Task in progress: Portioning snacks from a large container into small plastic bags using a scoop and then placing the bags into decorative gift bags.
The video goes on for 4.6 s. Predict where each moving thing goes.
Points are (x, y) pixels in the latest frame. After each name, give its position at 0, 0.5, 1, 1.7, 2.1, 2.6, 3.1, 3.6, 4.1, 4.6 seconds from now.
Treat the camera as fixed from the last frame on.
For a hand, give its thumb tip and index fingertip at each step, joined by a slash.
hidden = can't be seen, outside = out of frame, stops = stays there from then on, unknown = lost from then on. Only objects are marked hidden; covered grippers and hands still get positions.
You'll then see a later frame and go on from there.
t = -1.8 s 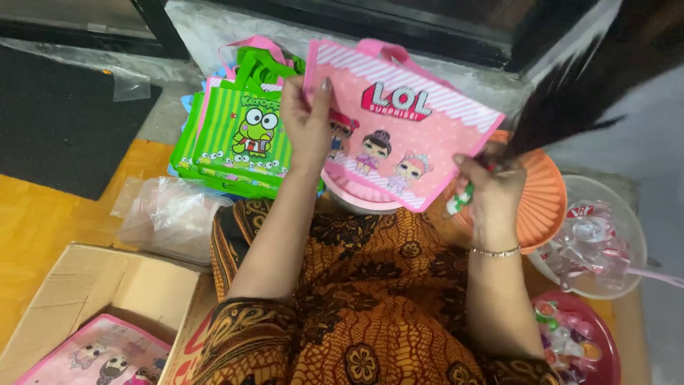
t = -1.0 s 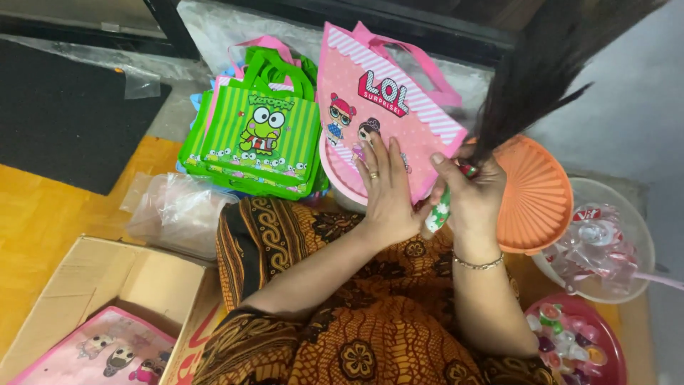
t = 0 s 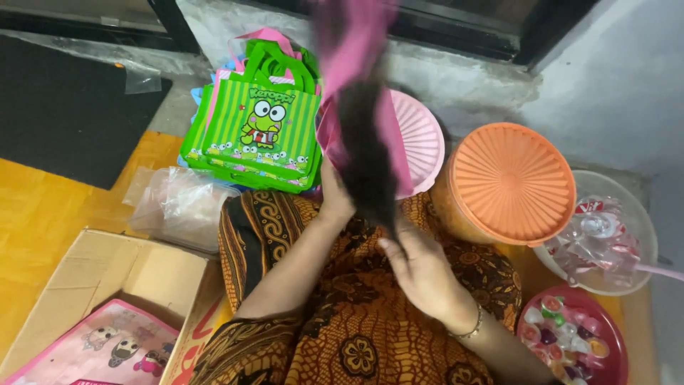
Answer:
pink LOL Surprise gift bag: (369, 107) (352, 121) (354, 111) (347, 116) (350, 121) (344, 116) (354, 107) (348, 109) (394, 119) (396, 109)
dark feather duster: (366, 150) (421, 114) (434, 109) (368, 132) (367, 131) (378, 139) (590, 204) (532, 252) (516, 252) hidden
left hand: (358, 143)/(353, 138) (334, 132)/(346, 117) (309, 116)/(338, 110) (349, 138)/(353, 141) (349, 134)/(346, 119) (351, 136)/(353, 135) (363, 134)/(348, 127) (346, 126)/(352, 129) (358, 128)/(365, 113) (354, 133)/(352, 129)
right hand: (384, 243)/(385, 202) (426, 253)/(419, 243) (422, 230)/(424, 207) (403, 249)/(404, 219) (409, 263)/(412, 232) (413, 255)/(417, 230) (557, 282)/(565, 272) (527, 276)/(544, 283) (489, 183)/(515, 139) (449, 104)/(451, 87)

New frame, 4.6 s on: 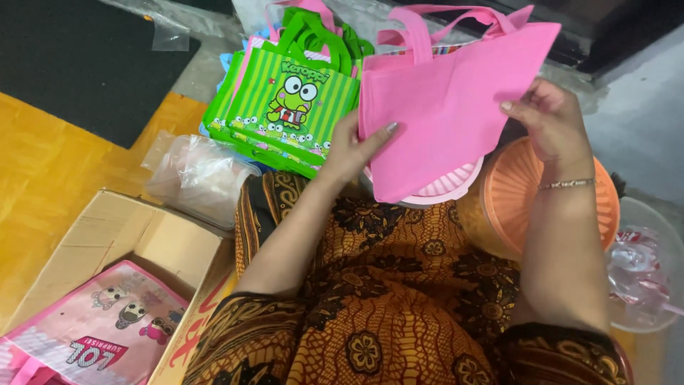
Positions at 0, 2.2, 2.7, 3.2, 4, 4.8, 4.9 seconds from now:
pink LOL Surprise gift bag: (444, 107) (359, 142) (157, 190) (108, 269) (122, 299) (129, 290) (111, 288)
left hand: (396, 130)/(392, 124) (222, 112)/(221, 114) (61, 200)/(57, 197) (20, 257)/(14, 249) (50, 294)/(55, 265) (128, 310)/(111, 302) (154, 269)/(150, 262)

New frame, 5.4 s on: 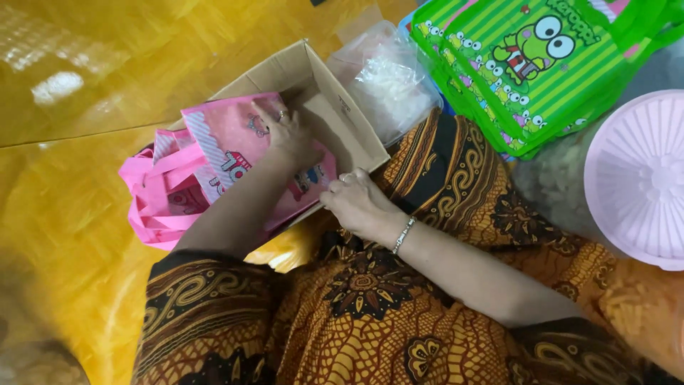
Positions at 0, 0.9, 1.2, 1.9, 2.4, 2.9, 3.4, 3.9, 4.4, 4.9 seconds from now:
pink LOL Surprise gift bag: (254, 155) (259, 166) (244, 169) (234, 165) stops
small clear plastic bag: hidden hidden hidden hidden hidden hidden (395, 76) (395, 97) (397, 86) (462, 98)
left hand: (321, 150)/(303, 128) (313, 178)/(279, 120) (289, 223)/(245, 149) (449, 97)/(439, 56) (376, 62)/(362, 33) (371, 63)/(365, 30) (371, 62)/(378, 27) (396, 84)/(393, 71) (388, 62)/(388, 74) (463, 81)/(474, 77)
right hand: (323, 207)/(332, 211) (335, 207)/(340, 189) (378, 194)/(376, 177) (528, 260)/(527, 245) (534, 266)/(530, 251) (520, 258)/(516, 242) (518, 256)/(513, 242) (507, 211)/(498, 198) (505, 187)/(497, 176) (543, 144)/(559, 111)

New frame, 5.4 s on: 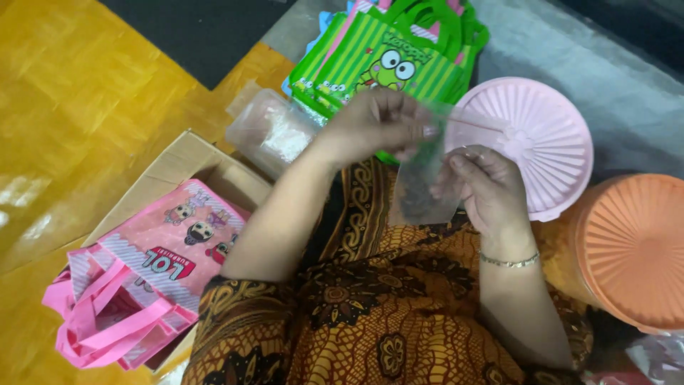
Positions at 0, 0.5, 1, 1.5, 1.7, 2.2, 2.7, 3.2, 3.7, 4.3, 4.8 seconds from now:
small clear plastic bag: (433, 166) (454, 228) (477, 247) (500, 238) (501, 250) (497, 251) (493, 251) (479, 248) (493, 244) (508, 241) (504, 246)
left hand: (429, 138)/(430, 122) (469, 210)/(468, 209) (501, 232)/(498, 230) (503, 238)/(504, 229) (502, 238)/(499, 231) (500, 241)/(495, 233) (513, 243)/(510, 236) (494, 235)/(488, 229) (512, 245)/(520, 237) (524, 249)/(520, 243) (504, 242)/(503, 240)
right hand: (453, 162)/(445, 159) (488, 215)/(488, 208) (503, 229)/(501, 259) (518, 242)/(520, 254) (523, 240)/(524, 237) (522, 238)/(524, 240) (515, 237)/(526, 235) (525, 231)/(522, 240) (540, 229)/(532, 243) (527, 233)/(530, 230) (531, 234)/(526, 240)

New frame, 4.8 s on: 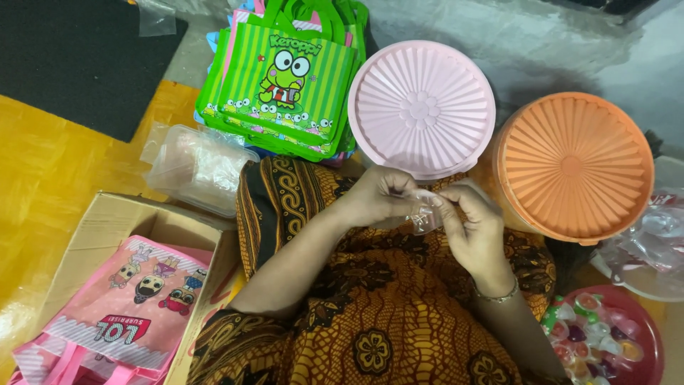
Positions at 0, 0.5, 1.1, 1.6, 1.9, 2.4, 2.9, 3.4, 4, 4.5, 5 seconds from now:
small clear plastic bag: (420, 212) (422, 205) (415, 210) (432, 203) (433, 193) (439, 197) (440, 201) (433, 185) (436, 199) (431, 198) (409, 199)
left hand: (422, 207)/(420, 205) (422, 203)/(417, 178) (413, 187)/(416, 194) (427, 200)/(417, 208) (429, 187)/(421, 198) (433, 194)/(420, 201) (446, 236)/(441, 148) (439, 203)/(438, 159) (416, 216)/(416, 204) (407, 211)/(402, 204) (420, 240)/(417, 157)
right hand: (438, 194)/(435, 200) (439, 195)/(440, 205) (407, 206)/(412, 210) (439, 196)/(434, 202) (443, 185)/(442, 182) (456, 177)/(464, 170) (443, 192)/(439, 198) (430, 193)/(430, 191) (473, 190)/(465, 193) (471, 202)/(462, 203) (410, 209)/(408, 204)

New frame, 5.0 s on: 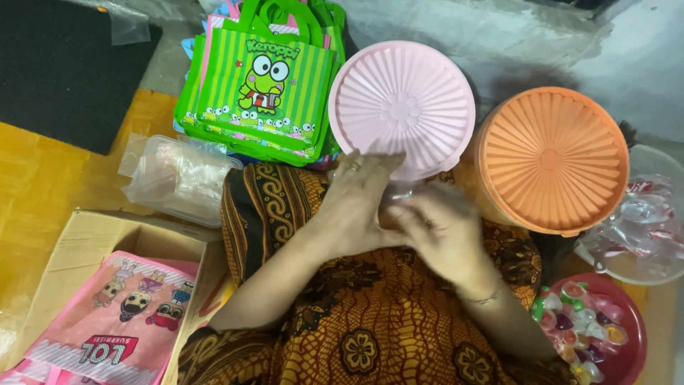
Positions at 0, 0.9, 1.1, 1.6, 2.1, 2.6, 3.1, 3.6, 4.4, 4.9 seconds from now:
small clear plastic bag: (395, 201) (354, 184) (357, 185) (346, 175) (361, 176) (342, 166) (355, 167) (360, 171) (366, 175) (361, 179)
round pink container lid: (402, 110) (401, 112) (403, 110) (543, 75) (562, 153) (564, 159) stops
left hand: (408, 241)/(401, 158) (372, 199)/(361, 163) (372, 204)/(365, 170) (372, 187)/(349, 152) (384, 188)/(366, 155) (365, 171)/(345, 146) (382, 171)/(362, 145) (385, 173)/(370, 150) (386, 180)/(373, 158) (381, 183)/(370, 162)
right hand: (396, 211)/(394, 206) (446, 169)/(441, 163) (453, 165)/(443, 157) (555, 155)/(550, 140) (531, 225)/(534, 211) (650, 321)/(644, 312) (548, 298)/(548, 309) (666, 285)/(660, 289) (584, 320)/(582, 320) (679, 271)/outside

